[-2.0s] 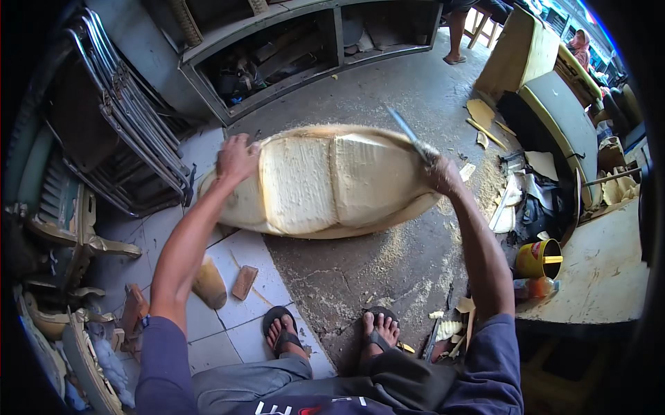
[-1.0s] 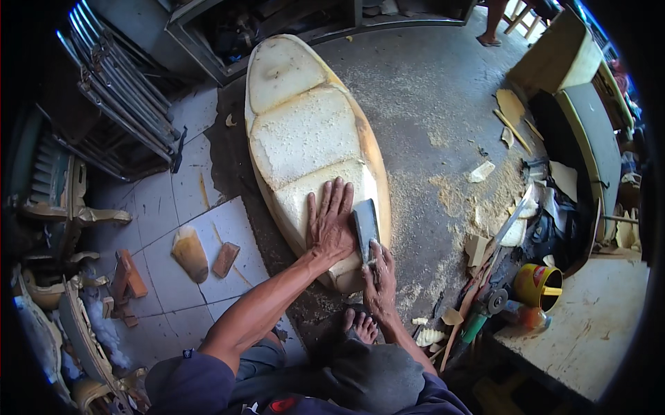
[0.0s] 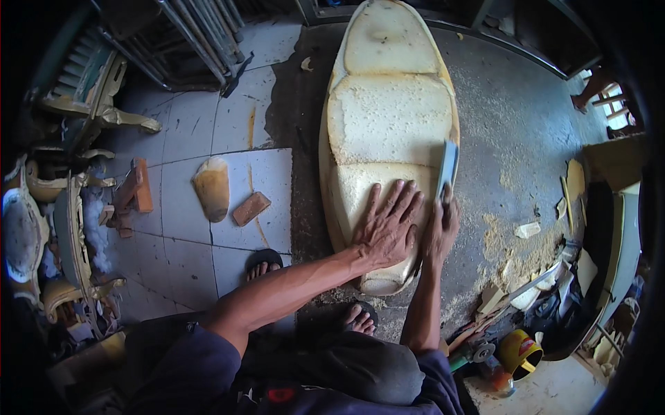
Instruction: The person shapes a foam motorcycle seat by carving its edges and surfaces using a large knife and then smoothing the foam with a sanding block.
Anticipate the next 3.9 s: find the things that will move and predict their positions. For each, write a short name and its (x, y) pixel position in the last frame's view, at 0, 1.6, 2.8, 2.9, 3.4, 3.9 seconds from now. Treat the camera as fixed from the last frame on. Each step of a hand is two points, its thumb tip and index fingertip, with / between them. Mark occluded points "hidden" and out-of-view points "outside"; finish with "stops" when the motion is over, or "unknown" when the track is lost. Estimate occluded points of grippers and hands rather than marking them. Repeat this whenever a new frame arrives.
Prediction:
large steel knife: (445, 185) (414, 230) (440, 187) (436, 220) (437, 189) (454, 132)
right hand: (439, 203)/(447, 185) (410, 243)/(425, 222) (434, 211)/(441, 194) (429, 234)/(437, 216) (430, 207)/(439, 191) (441, 150)/(452, 138)

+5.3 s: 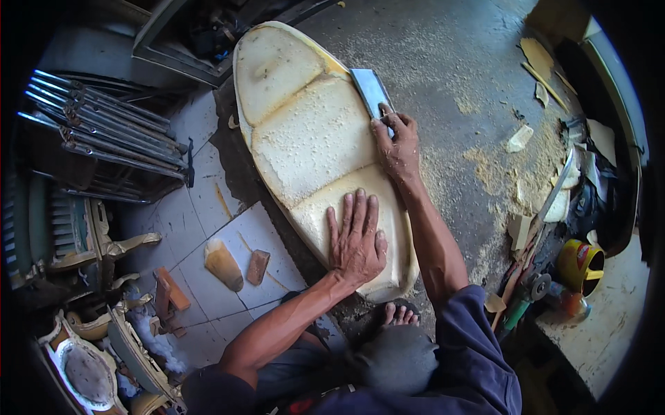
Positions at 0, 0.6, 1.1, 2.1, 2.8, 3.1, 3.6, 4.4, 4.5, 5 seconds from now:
cream foam motorcycle seat: (321, 156) (313, 158) (310, 155) (322, 156) (310, 158) (317, 160) (310, 157) (316, 160) (309, 157) (304, 159)
large steel knife: (378, 105) (381, 195) (382, 222) (395, 149) (390, 226) (387, 152) (385, 185) (377, 125) (380, 190) (385, 212)
left hand: (378, 236)/(370, 197) (368, 231)/(357, 194) (365, 232)/(355, 196) (370, 229)/(363, 191) (365, 227)/(353, 189) (369, 223)/(359, 186) (370, 224)/(358, 186) (369, 223)/(358, 187) (367, 223)/(355, 187) (365, 221)/(352, 184)
right hand: (381, 137)/(386, 118) (382, 221)/(388, 195) (383, 242)/(391, 216) (393, 176)/(400, 158) (390, 259)/(399, 234) (388, 180)/(394, 160) (391, 212)/(396, 189) (377, 154)/(381, 135) (386, 217)/(389, 192) (388, 234)/(392, 208)

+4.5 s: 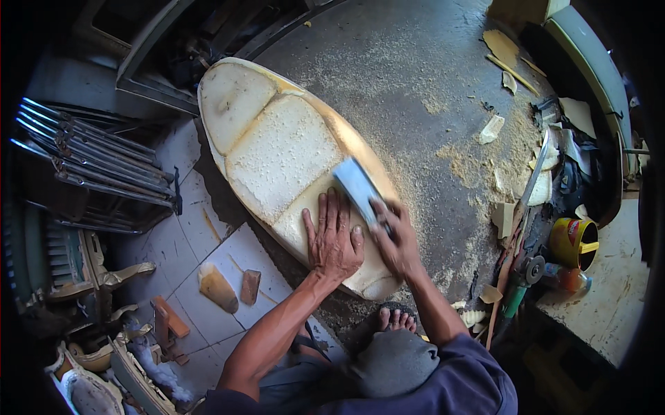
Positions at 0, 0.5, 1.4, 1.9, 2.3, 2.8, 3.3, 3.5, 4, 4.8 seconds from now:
large steel knife: (365, 197) (371, 217) (378, 225) (380, 192) (376, 199) (373, 147) (390, 141) (358, 139) (369, 158) (391, 188)
right hand: (373, 222)/(374, 198) (376, 239)/(379, 213) (382, 245)/(384, 223) (386, 214)/(390, 193) (380, 221)/(382, 198) (379, 169)/(381, 153) (391, 160)/(393, 148) (371, 160)/(374, 145) (375, 186)/(378, 168) (394, 215)/(395, 198)

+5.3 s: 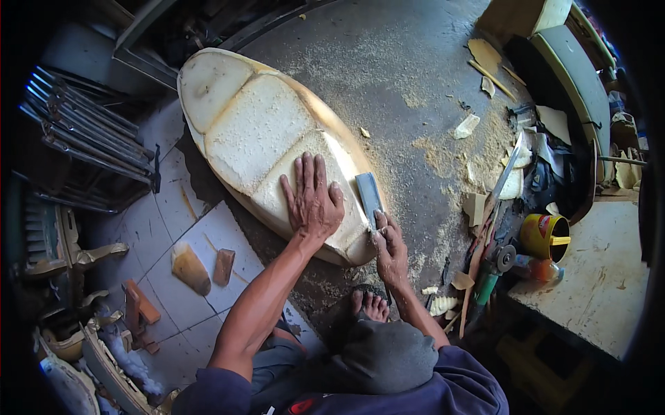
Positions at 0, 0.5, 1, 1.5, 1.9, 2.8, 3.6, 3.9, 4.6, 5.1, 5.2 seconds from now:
large steel knife: (372, 210) (366, 192) (380, 184) (378, 189) (370, 165) (378, 198) (381, 176) (381, 175) (397, 207) (388, 210) (398, 244)
right hand: (375, 225)/(376, 206) (371, 217)/(374, 200) (377, 201)/(377, 189) (378, 202)/(380, 188) (371, 194)/(371, 180) (379, 212)/(379, 199) (385, 202)/(382, 191) (385, 195)/(382, 187) (388, 233)/(398, 211) (398, 276)/(395, 237) (401, 293)/(400, 256)

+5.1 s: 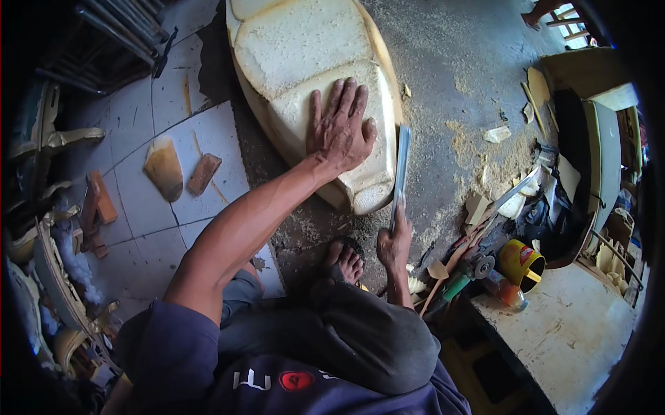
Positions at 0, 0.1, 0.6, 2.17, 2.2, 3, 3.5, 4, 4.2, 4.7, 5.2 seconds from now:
large steel knife: (400, 173) (397, 211) (410, 169) (407, 153) (399, 184) (403, 215) (403, 191) (409, 140) (396, 221) (406, 158) (403, 166)
right hand: (385, 242)/(397, 203) (381, 261)/(394, 223) (394, 232)/(406, 196) (395, 245)/(405, 211) (390, 254)/(400, 220) (388, 262)/(396, 231) (395, 245)/(401, 207) (398, 221)/(404, 186) (386, 265)/(394, 231) (398, 234)/(404, 197) (397, 237)/(403, 200)

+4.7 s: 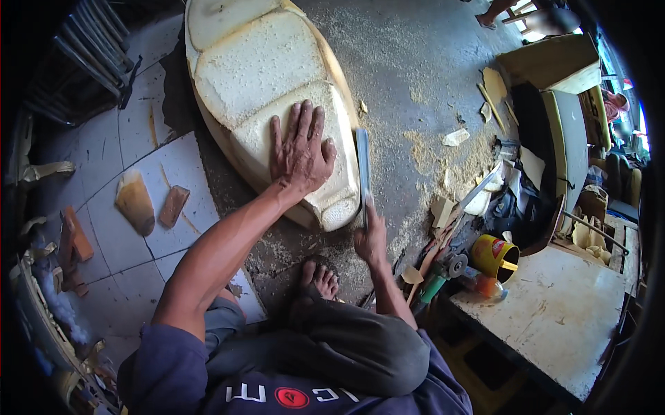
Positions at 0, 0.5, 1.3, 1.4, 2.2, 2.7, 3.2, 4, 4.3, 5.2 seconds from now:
cream foam motorcycle seat: (270, 88) (270, 93) (264, 91) (275, 89) (274, 92) (273, 92) (253, 88) (287, 144) (292, 146) (297, 162)
large steel knife: (365, 172) (362, 180) (357, 176) (358, 238) (361, 236) (366, 162) (383, 210) (430, 173) (424, 162) (434, 199)
left hand: (326, 136)/(318, 102) (326, 146)/(319, 112) (326, 144)/(320, 110) (326, 144)/(319, 109) (326, 142)/(318, 108) (326, 145)/(320, 110) (324, 110)/(308, 82) (384, 149)/(378, 115) (385, 152)/(387, 117) (246, 110)/(240, 92)
right hand: (365, 246)/(366, 210) (364, 248)/(366, 213) (360, 242)/(363, 205) (353, 277)/(360, 242) (358, 277)/(360, 242) (366, 229)/(369, 195) (379, 267)/(387, 234) (401, 203)/(416, 181) (389, 205)/(413, 179) (391, 239)/(416, 216)

